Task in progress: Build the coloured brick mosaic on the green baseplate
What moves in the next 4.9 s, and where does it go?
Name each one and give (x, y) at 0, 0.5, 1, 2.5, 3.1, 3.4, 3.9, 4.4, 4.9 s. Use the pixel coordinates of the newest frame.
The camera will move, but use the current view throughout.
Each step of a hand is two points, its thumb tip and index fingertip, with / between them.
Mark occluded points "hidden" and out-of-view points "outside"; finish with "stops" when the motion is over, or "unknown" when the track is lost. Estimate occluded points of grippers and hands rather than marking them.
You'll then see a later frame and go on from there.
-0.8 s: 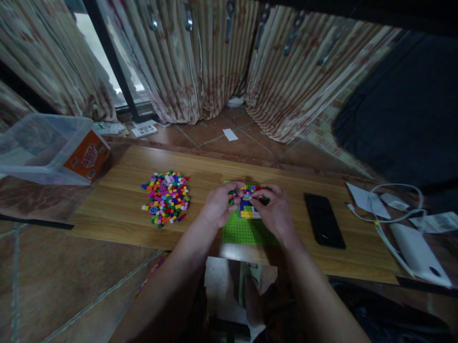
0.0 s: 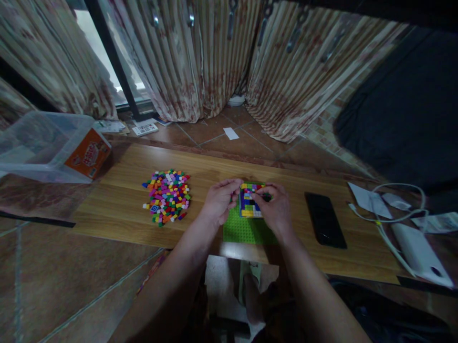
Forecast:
small green brick: hidden (239, 187) (248, 190) (249, 197) (246, 192) (246, 192) hidden hidden hidden
left hand: (246, 182)/(243, 186) (240, 186)/(245, 185) (249, 190)/(254, 186) (237, 184)/(242, 184) (237, 185)/(241, 184) (237, 186)/(241, 184) (235, 185)/(240, 183) (235, 178)/(243, 180) (232, 181)/(236, 180)
right hand: (253, 194)/(256, 195) (254, 193)/(255, 196) (253, 189)/(246, 192) (253, 196)/(253, 193) (249, 192)/(255, 186) (248, 192)/(255, 186) (263, 188)/(258, 184) (238, 201)/(235, 196) (255, 194)/(250, 190)

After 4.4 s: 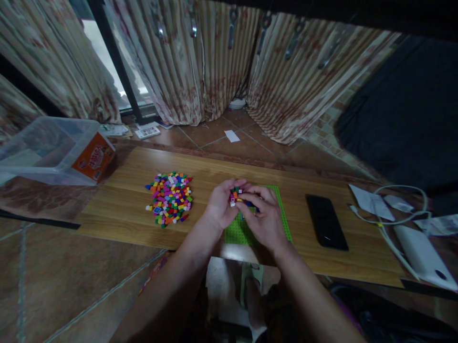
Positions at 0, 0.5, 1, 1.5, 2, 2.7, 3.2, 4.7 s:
left hand: (236, 180)/(244, 182) (233, 183)/(237, 182) (233, 186)/(236, 184) (231, 184)/(235, 184) (233, 185)/(235, 184) (227, 175)/(240, 181) (228, 176)/(242, 184) (240, 191)/(238, 194)
right hand: (239, 203)/(236, 198) (255, 196)/(251, 192) (250, 199)/(245, 198) (249, 200)/(247, 198) (250, 199)/(247, 199) (246, 198)/(240, 192) (241, 199)/(237, 195) (251, 190)/(247, 191)

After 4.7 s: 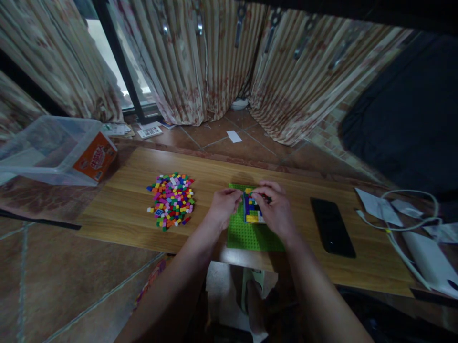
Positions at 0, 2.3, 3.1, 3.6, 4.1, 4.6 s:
right hand: (255, 193)/(251, 194) (250, 191)/(251, 186) (247, 194)/(241, 192) (257, 188)/(252, 189) (249, 196)/(243, 198) (253, 193)/(251, 192)

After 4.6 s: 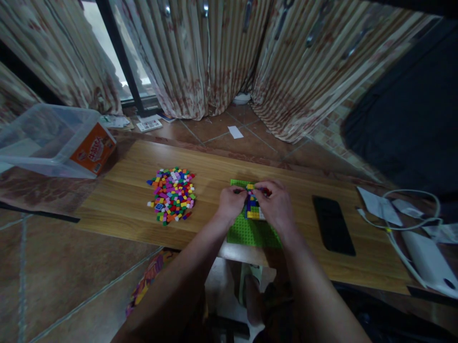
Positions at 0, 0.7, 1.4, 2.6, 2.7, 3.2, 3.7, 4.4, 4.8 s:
right hand: (256, 189)/(253, 188) (253, 191)/(252, 192) (247, 193)/(240, 187) (253, 192)/(248, 194) (252, 194)/(248, 196) (254, 191)/(252, 192) stops

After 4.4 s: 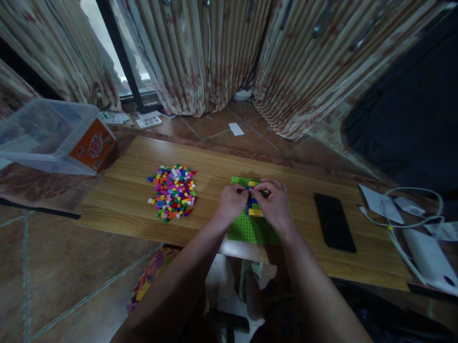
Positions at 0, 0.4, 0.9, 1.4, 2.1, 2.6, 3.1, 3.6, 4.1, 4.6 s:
small orange brick: hidden hidden hidden hidden (244, 188) (251, 196) (249, 196) (250, 196) hidden hidden
left hand: (245, 191)/(250, 195) (245, 191)/(250, 195) (246, 191)/(250, 195) (226, 169)/(242, 176) (231, 172)/(245, 179) (247, 197)/(247, 199) (246, 198)/(250, 199) (246, 195)/(250, 199) (245, 195)/(250, 198) (235, 177)/(247, 185)
right hand: (254, 190)/(253, 191) (255, 190)/(254, 191) (255, 190)/(253, 191) (252, 190)/(246, 190) (247, 191)/(244, 188) (252, 199)/(248, 196) (251, 198)/(247, 196) (253, 193)/(254, 191) (251, 193)/(256, 191) (276, 181)/(271, 183)

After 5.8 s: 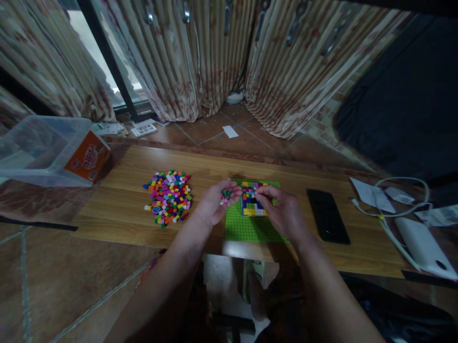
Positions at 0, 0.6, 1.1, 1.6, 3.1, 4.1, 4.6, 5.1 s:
handful of small coloured bricks: (225, 196) hidden hidden hidden (230, 201) stops
small pale pink brick: (257, 195) (248, 197) (245, 197) (247, 197) hidden hidden hidden hidden
left hand: (231, 181)/(237, 185) (243, 197)/(244, 200) (244, 198)/(244, 201) (245, 197)/(244, 200) (235, 180)/(245, 187) (238, 189)/(242, 190) (239, 189)/(243, 191) (236, 184)/(243, 189)
right hand: (258, 195)/(253, 196) (250, 197)/(249, 197) (249, 198)/(249, 197) (249, 198)/(252, 198) (258, 194)/(254, 193) (254, 198)/(252, 198) stops

